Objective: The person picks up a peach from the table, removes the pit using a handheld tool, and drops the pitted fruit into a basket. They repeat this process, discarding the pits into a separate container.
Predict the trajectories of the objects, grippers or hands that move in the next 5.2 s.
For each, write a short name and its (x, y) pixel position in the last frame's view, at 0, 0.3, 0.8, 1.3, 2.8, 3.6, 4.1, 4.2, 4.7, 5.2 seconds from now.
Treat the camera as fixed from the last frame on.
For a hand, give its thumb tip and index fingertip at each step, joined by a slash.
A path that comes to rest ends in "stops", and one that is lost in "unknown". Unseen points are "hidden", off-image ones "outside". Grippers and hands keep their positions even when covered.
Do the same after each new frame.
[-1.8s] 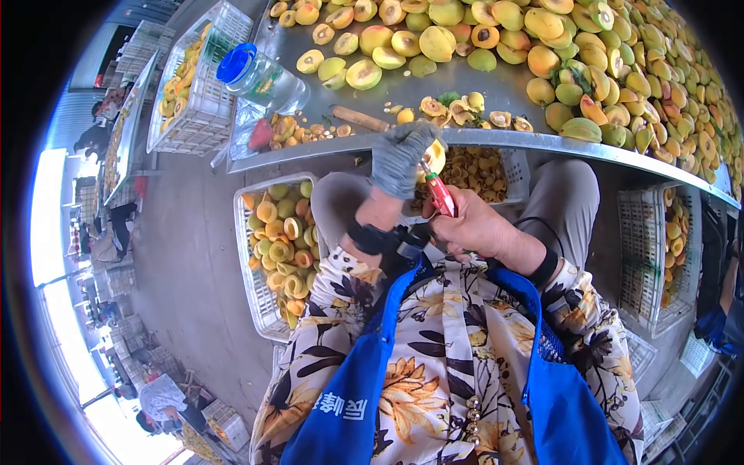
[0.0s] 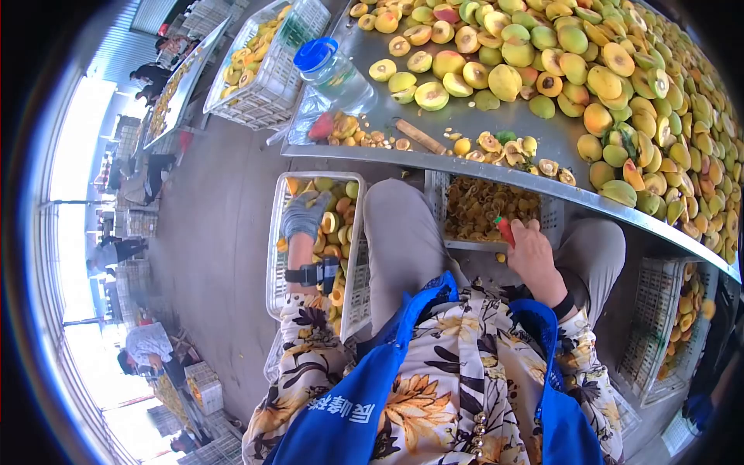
red-handled pitting tool: (505, 229) (493, 226) (526, 178) (500, 185) (472, 224) (465, 230) (490, 238) (487, 234) (498, 199) (489, 176)
peach half: (431, 95) (431, 95) (477, 136) (472, 167) (470, 193) (472, 199) hidden hidden hidden hidden
peach half: (403, 94) (403, 94) (403, 94) (403, 94) (403, 94) (403, 94) (403, 94) (403, 94) (423, 93) (465, 184)
left hand: (327, 196)/(318, 187) (419, 105)/(399, 84) (479, 157)/(477, 104) (446, 152)/(468, 147) (465, 175)/(472, 170) (468, 172)/(481, 178) (337, 190)/(330, 183) (334, 167)/(319, 160) (423, 99)/(415, 84) (451, 150)/(462, 152)
right hand: (514, 243)/(517, 229) (500, 234)/(502, 226) (504, 186)/(525, 168) (481, 191)/(488, 186) (466, 248)/(469, 240) (456, 266)/(450, 256) (486, 260)/(488, 255) (481, 256)/(487, 253) (481, 218)/(497, 197) (473, 184)/(486, 162)

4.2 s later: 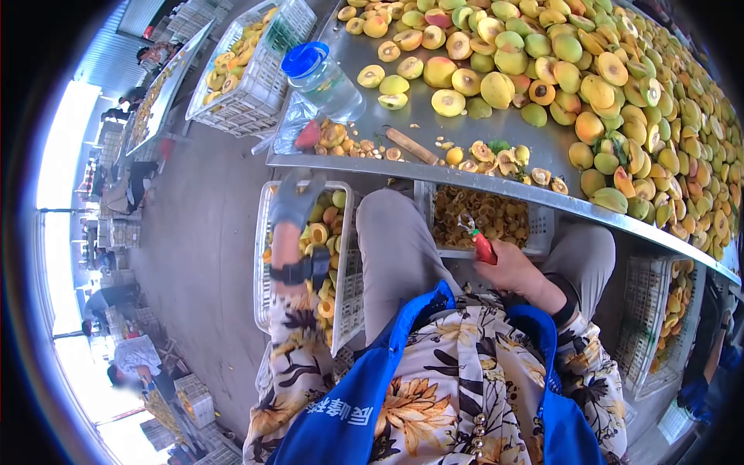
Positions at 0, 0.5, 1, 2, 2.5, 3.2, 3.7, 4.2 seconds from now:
red-handled pitting tool: (482, 245) (496, 213) (489, 190) (471, 235) (461, 236) (485, 237) (489, 235) (520, 174)
peach half: (393, 101) (415, 100) (465, 200) (466, 199) (450, 204) (365, 204) hidden hidden
peach half: (448, 102) (448, 102) (448, 102) (448, 102) (448, 102) (448, 102) (454, 103) (484, 165)
left hand: (323, 178)/(308, 171) (416, 107)/(407, 92) (452, 165)/(462, 166) (452, 150)/(476, 179) (449, 161)/(461, 181) (359, 177)/(356, 175) (456, 102)/(433, 88) (489, 169)/(488, 152)
right hand: (478, 268)/(482, 264) (479, 231)/(494, 209) (474, 200)/(485, 176) (465, 253)/(470, 243) (457, 257)/(453, 245) (488, 259)/(483, 251) (488, 249)/(495, 234) (491, 181)/(502, 164)

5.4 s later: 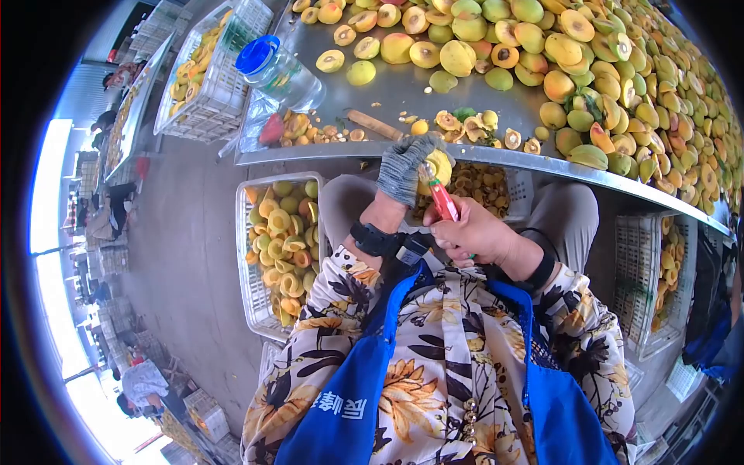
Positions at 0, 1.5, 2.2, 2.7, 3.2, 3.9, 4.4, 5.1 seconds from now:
red-handled pitting tool: (441, 196) (462, 207) (471, 196) (462, 145) (453, 181) (449, 200) (471, 178) (445, 200)
peach half: (437, 167) (348, 176) hidden hidden hidden hidden hidden hidden
peach half: (360, 73) (360, 73) (373, 76) (432, 153) (417, 152) (442, 167) (415, 162) hidden
left hand: (431, 146)/(439, 144) (321, 145)/(343, 148) (374, 83)/(368, 67) (415, 101)/(445, 127) (389, 127)/(413, 127) (432, 147)/(440, 143) (399, 130)/(415, 133) (318, 107)/(306, 95)
right hand: (435, 234)/(429, 225) (462, 224)/(473, 205) (465, 214)/(473, 191) (434, 161)/(451, 139) (437, 199)/(452, 187) (443, 233)/(440, 225) (457, 208)/(445, 203) (444, 216)/(454, 203)

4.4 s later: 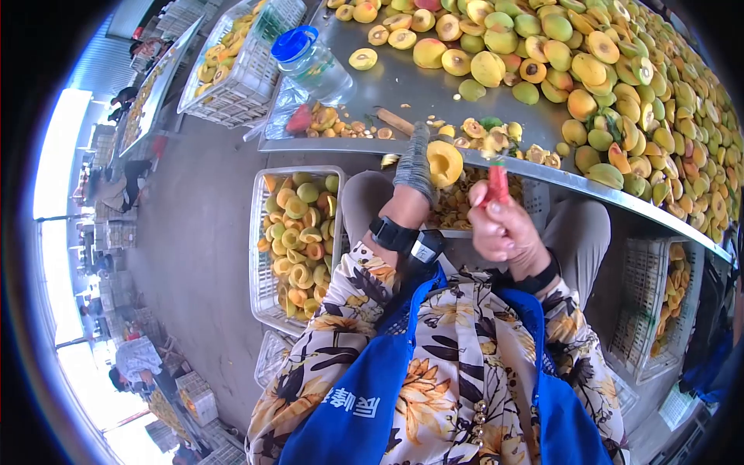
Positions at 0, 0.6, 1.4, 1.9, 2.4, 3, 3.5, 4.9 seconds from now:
red-handled pitting tool: (498, 183) (467, 205) (470, 144) (487, 193) (485, 231) (483, 238) (471, 243) (469, 254)
peach half: (363, 58) (363, 58) (464, 143) (440, 175) (472, 196) (466, 204) (470, 203) (465, 219)
left hand: (431, 131)/(445, 136) (350, 102)/(339, 88) (455, 133)/(460, 120) (411, 154)/(430, 151) (454, 183)/(461, 170) (464, 181)/(480, 182) (464, 179)/(469, 175) (466, 199)/(473, 194)
right hand: (482, 211)/(470, 204) (465, 219)/(475, 208) (442, 169)/(475, 117) (464, 207)/(484, 183) (474, 246)/(486, 228) (477, 250)/(486, 228) (459, 264)/(465, 254) (464, 277)/(464, 272)

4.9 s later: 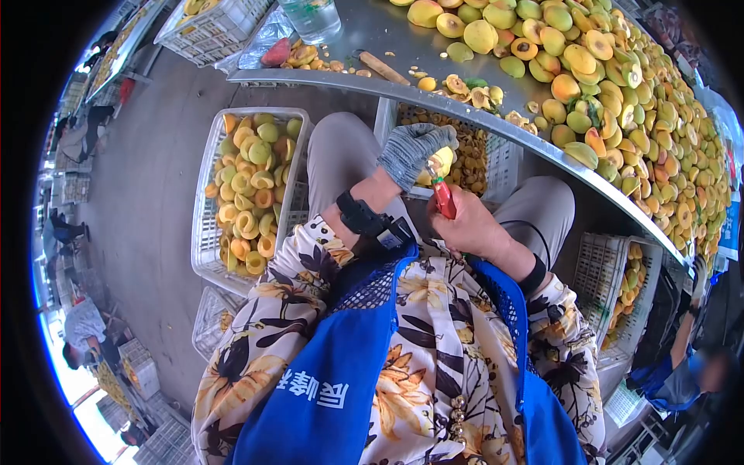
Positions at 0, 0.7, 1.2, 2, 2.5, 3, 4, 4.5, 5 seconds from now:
red-handled pitting tool: (443, 195) (438, 189) (436, 192) (424, 184) (458, 152) (462, 158) (461, 160) (448, 174) (453, 159)
peach half: (438, 164) (435, 154) (430, 158) (428, 154) (337, 123) hidden hidden hidden hidden
small green peach half: (459, 52) (459, 52) (459, 52) (459, 52) (459, 52) (459, 52) (446, 127) (438, 143) (445, 129)
left hand: (445, 139)/(452, 138) (431, 121)/(438, 124) (438, 121)/(443, 130) (428, 115)/(438, 129) (319, 96)/(328, 97) (447, 49)/(436, 33) (444, 96)/(462, 108) (442, 102)/(449, 126) (442, 93)/(457, 120)
right hand: (435, 219)/(435, 215) (427, 209)/(428, 204) (430, 204)/(436, 197) (412, 208)/(407, 200) (447, 170)/(443, 166) (451, 167)/(462, 161) (453, 170)/(468, 166) (447, 190)/(453, 179) (443, 184)/(437, 176)

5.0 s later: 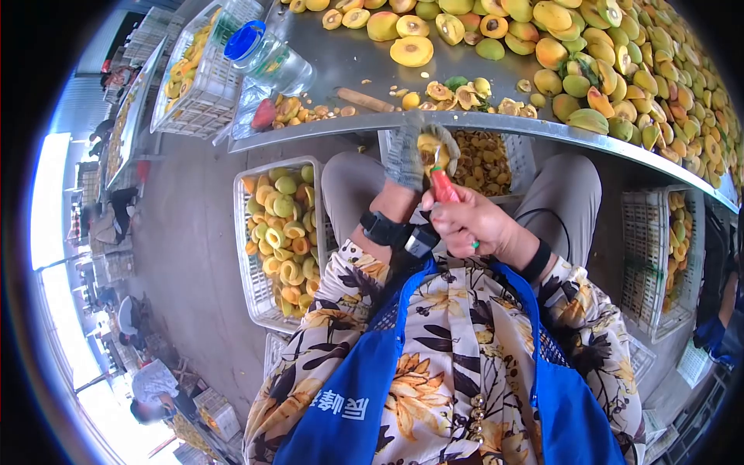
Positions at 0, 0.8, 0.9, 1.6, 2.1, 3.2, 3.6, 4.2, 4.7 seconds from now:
red-handled pitting tool: (442, 184) (471, 183) (480, 184) (470, 134) (459, 179) (458, 163) (419, 184) (435, 202) (461, 184)
large yellow peach half: (412, 51) (412, 52) (419, 52) (430, 139) (437, 151) (375, 147) (402, 152) (397, 147) hidden
left hand: (415, 115)/(440, 137) (403, 47)/(382, 47) (423, 49)/(403, 49) (410, 122)/(425, 120) (426, 132)/(424, 123) (336, 132)/(370, 131) (376, 136)/(386, 130) (376, 130)/(386, 125) (284, 161)/(271, 158)
right hand: (438, 213)/(432, 206) (468, 197)/(476, 184) (474, 196)/(482, 180) (454, 153)/(469, 131) (462, 194)/(473, 184) (443, 187)/(446, 182) (419, 202)/(425, 192) (442, 233)/(431, 224) (473, 192)/(475, 187)

